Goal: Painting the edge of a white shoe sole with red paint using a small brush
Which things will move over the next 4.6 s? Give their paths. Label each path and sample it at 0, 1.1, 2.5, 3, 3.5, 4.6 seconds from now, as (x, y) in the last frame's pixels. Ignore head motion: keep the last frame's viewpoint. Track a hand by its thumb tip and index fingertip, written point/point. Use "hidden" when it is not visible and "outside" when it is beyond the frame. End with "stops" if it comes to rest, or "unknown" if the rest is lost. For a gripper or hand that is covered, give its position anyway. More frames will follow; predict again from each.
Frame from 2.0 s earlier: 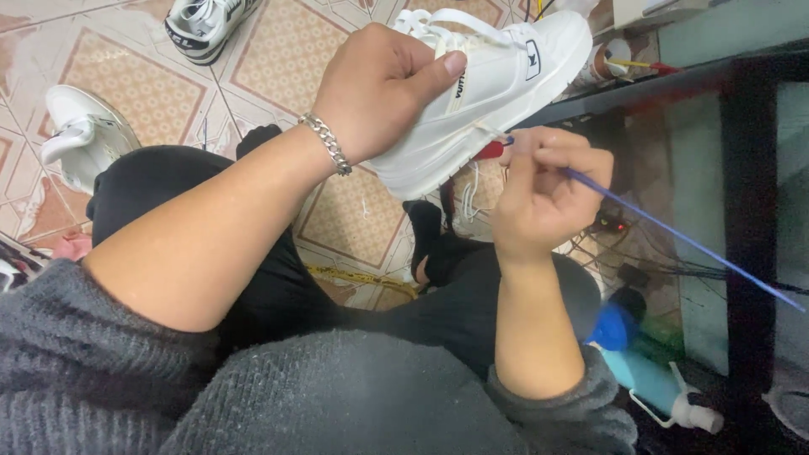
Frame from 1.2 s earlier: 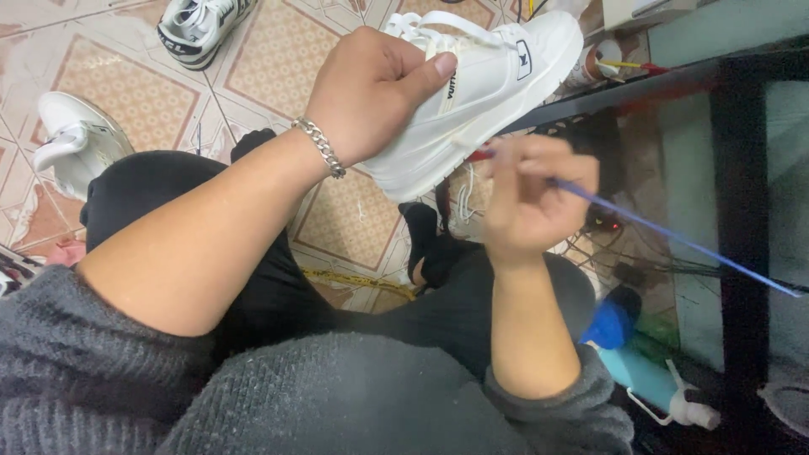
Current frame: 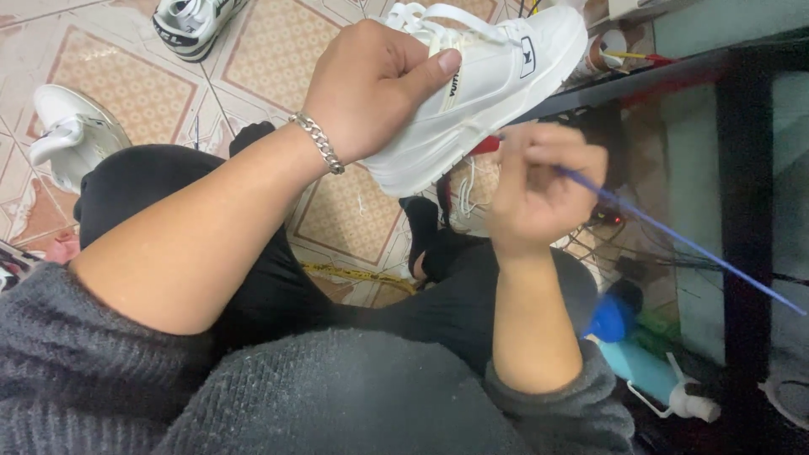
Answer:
white sneaker: (470, 94) (472, 89) (464, 75) (460, 72) (450, 68) (417, 98)
blue-handled paintbrush: (638, 215) (630, 220) (617, 225) (617, 229) (596, 234) outside
left hand: (449, 59)/(409, 108) (446, 54)/(405, 106) (437, 45)/(396, 105) (438, 42)/(398, 98) (421, 25)/(388, 92) (382, 61)/(371, 89)
right hand: (512, 138)/(543, 152) (511, 139)/(543, 155) (488, 153)/(524, 167) (461, 165)/(498, 180) (468, 161)/(506, 174) outside

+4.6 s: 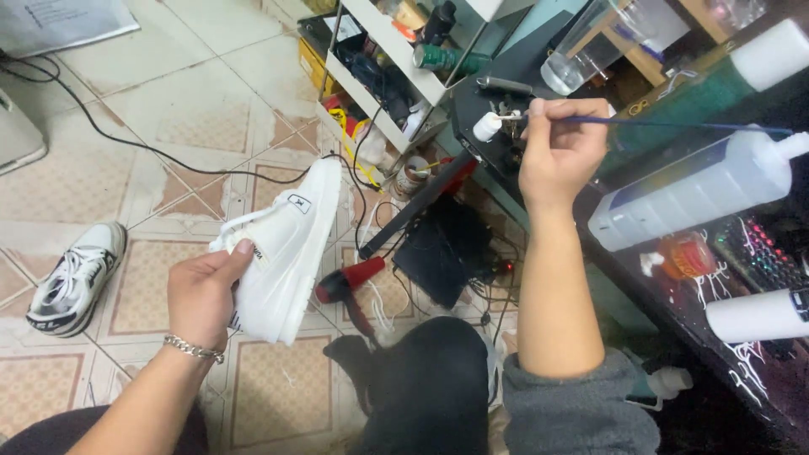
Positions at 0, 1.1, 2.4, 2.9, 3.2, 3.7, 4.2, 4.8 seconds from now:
white sneaker: (286, 257) (283, 256) (287, 219) (287, 220) (285, 217) (285, 219) (284, 218) (279, 217)
blue-handled paintbrush: (645, 123) (631, 119) (416, 265) (415, 262) (418, 262) (428, 261) (419, 259) (414, 267)
left hand: (244, 248)/(246, 270) (245, 246)/(249, 266) (250, 222)/(244, 265) (248, 221)/(248, 261) (246, 220)/(243, 262) (245, 220)/(247, 257) (243, 216)/(243, 256) (236, 214)/(244, 250)
right hand: (539, 96)/(553, 111) (524, 97)/(541, 116) (337, 259)/(361, 258) (337, 250)/(360, 253) (340, 250)/(363, 253) (351, 249)/(371, 254) (345, 259)/(368, 260) (339, 268)/(365, 269)

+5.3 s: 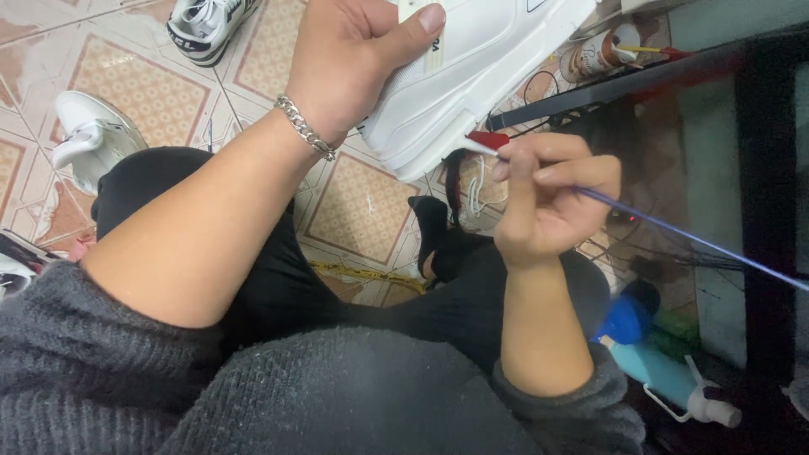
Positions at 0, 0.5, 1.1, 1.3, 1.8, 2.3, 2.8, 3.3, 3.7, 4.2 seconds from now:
white sneaker: (475, 51) (473, 48) (479, 61) (483, 63) (487, 71) (483, 72) (473, 79) (461, 82) (428, 92) (432, 108)
blue-handled paintbrush: (638, 215) (627, 223) (655, 218) (661, 234) (649, 233) (645, 237) (657, 232) (789, 269) outside outside
left hand: (431, 19)/(410, 72) (430, 17)/(408, 71) (435, 32)/(411, 80) (438, 40)/(405, 88) (437, 49)/(390, 96) (437, 51)/(388, 97) (432, 57)/(395, 100) (418, 57)/(397, 86) (391, 63)/(388, 87) (390, 64)/(387, 98)
right hand: (517, 157)/(554, 178) (499, 174)/(540, 189) (539, 147)/(573, 169) (539, 149)/(571, 174) (527, 152)/(560, 170) (519, 157)/(554, 173) (543, 140)/(574, 160) (769, 150)/(756, 192) outside outside

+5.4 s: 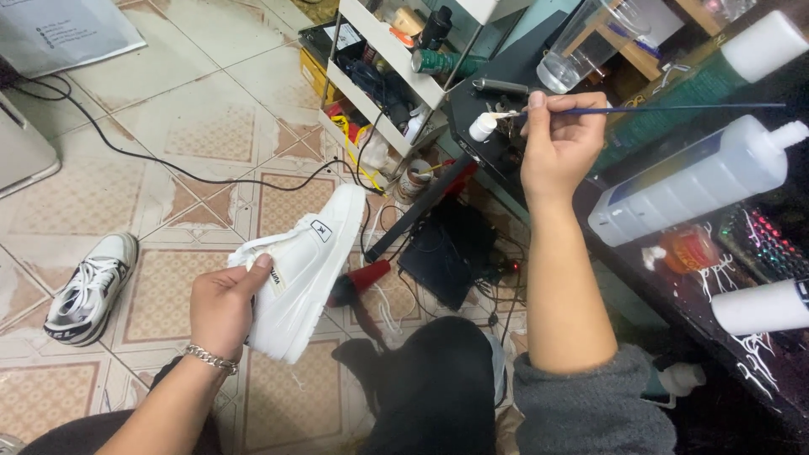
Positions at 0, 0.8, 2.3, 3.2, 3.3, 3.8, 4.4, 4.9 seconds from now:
white sneaker: (301, 276) (300, 279) (293, 246) (293, 240) stops
blue-handled paintbrush: (636, 110) (638, 118) (445, 258) (422, 270) (422, 275) (416, 281) (406, 303) (418, 286)
left hand: (264, 262)/(270, 283) (266, 264)/(270, 286) (251, 237)/(245, 274) (255, 231)/(244, 273) (255, 230)/(242, 274) (255, 228)/(244, 273) (254, 228)/(246, 268) (254, 227)/(249, 263)
right hand: (541, 92)/(554, 106) (532, 95)/(548, 114) (367, 248)/(390, 250) (343, 262)/(365, 262) (338, 268)/(363, 267) (334, 268)/(358, 269) (325, 279)/(349, 283) (330, 277)/(354, 278)

